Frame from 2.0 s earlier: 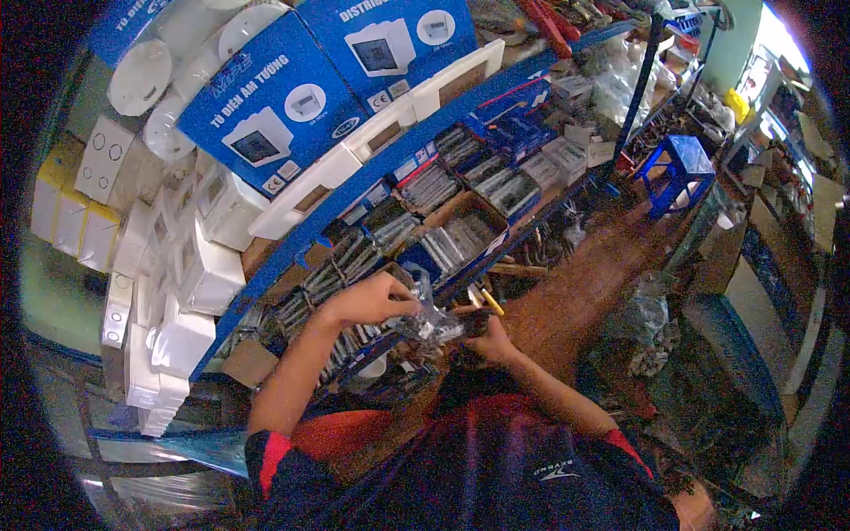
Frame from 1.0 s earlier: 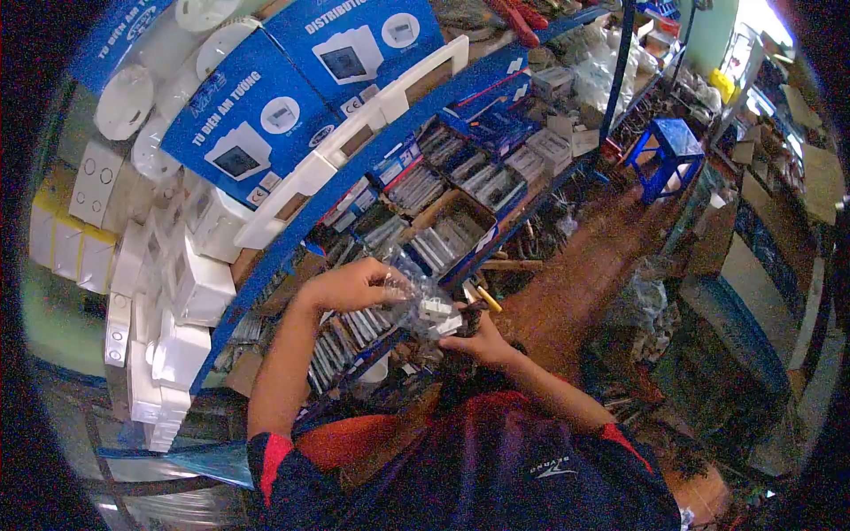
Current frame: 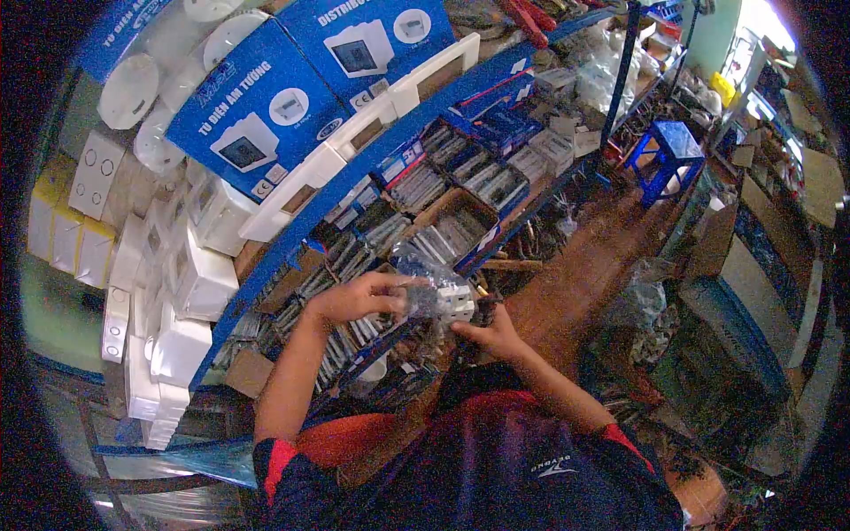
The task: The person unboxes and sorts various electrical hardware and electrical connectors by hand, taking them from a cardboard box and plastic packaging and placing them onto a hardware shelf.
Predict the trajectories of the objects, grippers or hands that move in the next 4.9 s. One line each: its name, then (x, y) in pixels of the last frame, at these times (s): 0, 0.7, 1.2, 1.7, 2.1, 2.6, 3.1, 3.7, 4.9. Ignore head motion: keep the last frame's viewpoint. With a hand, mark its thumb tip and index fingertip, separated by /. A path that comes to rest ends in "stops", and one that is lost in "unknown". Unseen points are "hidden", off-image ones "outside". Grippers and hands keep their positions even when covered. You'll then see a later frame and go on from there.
small clear bag of white socket modules: (433, 292) (435, 290) (435, 301) (432, 309) (432, 315) (434, 315) (429, 300) (468, 304) (468, 300)
dark socket faceplate: (481, 312) (483, 319) (483, 321) (476, 330) (472, 335) (474, 331) (473, 321) (478, 326) (498, 311)
white socket module: (417, 297) (383, 256) (413, 291) hidden hidden hidden hidden hidden hidden
left hand: (403, 307)/(426, 288) (376, 251)/(396, 240) (408, 299)/(420, 280) (429, 301)/(424, 291) (427, 306)/(431, 300) (430, 307)/(433, 301) (416, 295)/(425, 284) (440, 316)/(448, 292) (457, 244)/(461, 268)
right hand: (451, 329)/(459, 304) (453, 338)/(461, 312) (454, 339)/(462, 314) (453, 349)/(453, 322) (451, 351)/(455, 325) (454, 351)/(455, 321) (457, 344)/(455, 309) (463, 338)/(467, 310) (476, 319)/(487, 302)

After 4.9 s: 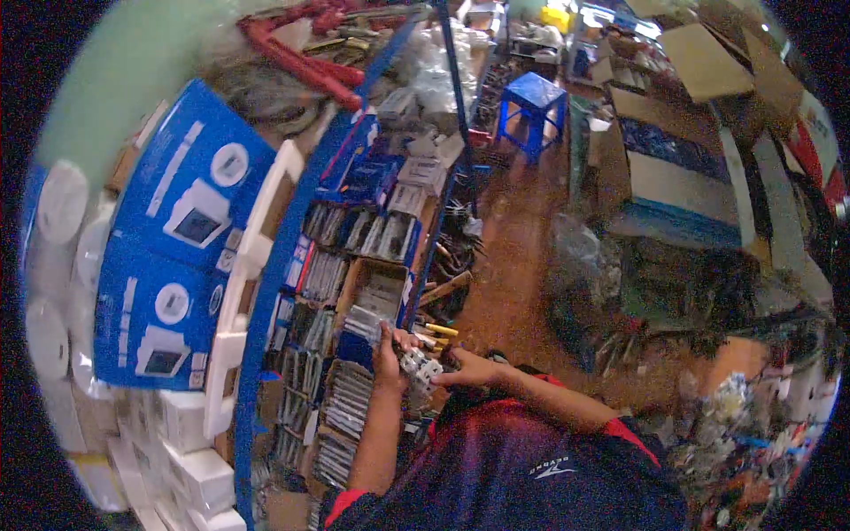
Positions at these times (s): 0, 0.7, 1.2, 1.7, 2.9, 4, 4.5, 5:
small clear bag of white socket modules: (417, 366) (429, 263) (342, 189) (281, 149) hidden hidden hidden hidden
larger clear bag of socket modules: hidden (311, 140) (311, 140) (311, 140) (303, 144) (321, 130) (373, 176) (429, 335)
dark socket faceplate: (448, 361) (475, 257) (517, 231) (526, 270) (524, 289) (535, 294) (523, 274) (459, 315)
left hand: (379, 324)/(396, 341) (421, 268)/(421, 259) (328, 195)/(335, 194) (286, 155)/(278, 159) (306, 157)/(296, 160) (295, 130)/(289, 136) (350, 168)/(345, 175) (396, 346)/(391, 352)
right hand: (432, 382)/(434, 357) (463, 261)/(456, 260) (512, 229)/(511, 233) (516, 268)/(516, 274) (516, 287)/(515, 290) (526, 294)/(527, 297) (514, 273)/(516, 274) (447, 326)/(446, 322)

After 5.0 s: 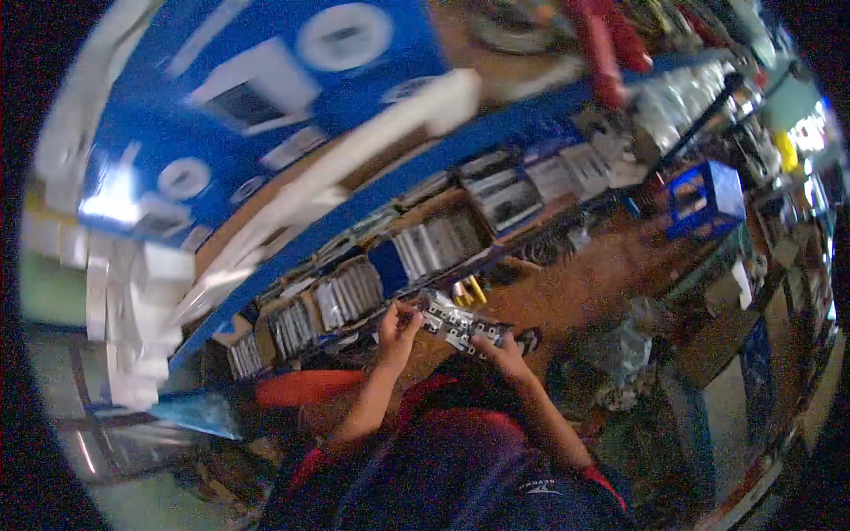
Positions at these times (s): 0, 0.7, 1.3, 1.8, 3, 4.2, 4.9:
larger clear bag of socket modules: (456, 323) (350, 293) (329, 299) (337, 301) stops
dark socket faceplate: (494, 337) (351, 275) (325, 271) (446, 238) (312, 375) (293, 392) (287, 389)
white socket module: hidden hidden hidden hidden (280, 369) (279, 374) (276, 398)
left hand: (418, 315)/(411, 315) (326, 362)/(341, 354) (315, 388)/(322, 383) (337, 313)/(332, 298) (287, 377)/(272, 362) (279, 382)/(277, 369) (283, 406)/(282, 387)
right hand: (475, 339)/(479, 329) (344, 299)/(364, 291) (310, 274)/(330, 265) (438, 263)/(444, 251) (303, 370)/(312, 355) (307, 413)/(290, 395) (281, 389)/(288, 380)

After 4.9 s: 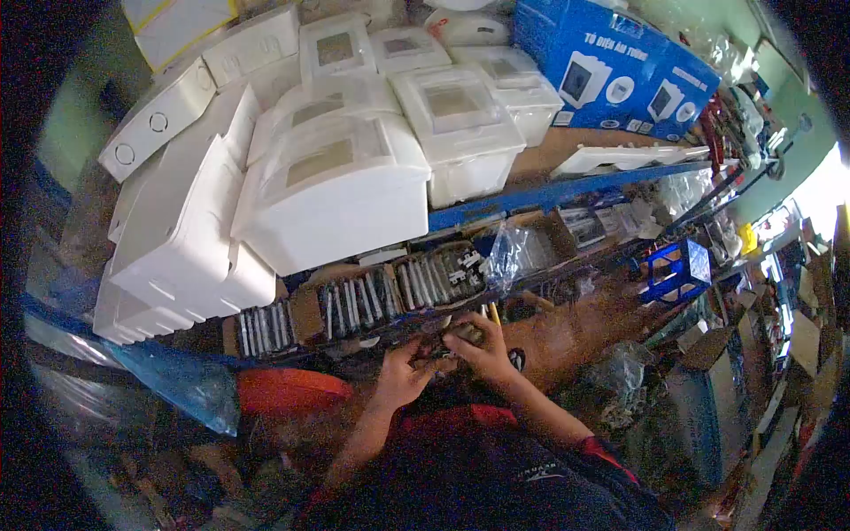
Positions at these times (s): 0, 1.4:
dark socket faceplate: (454, 339) (439, 352)

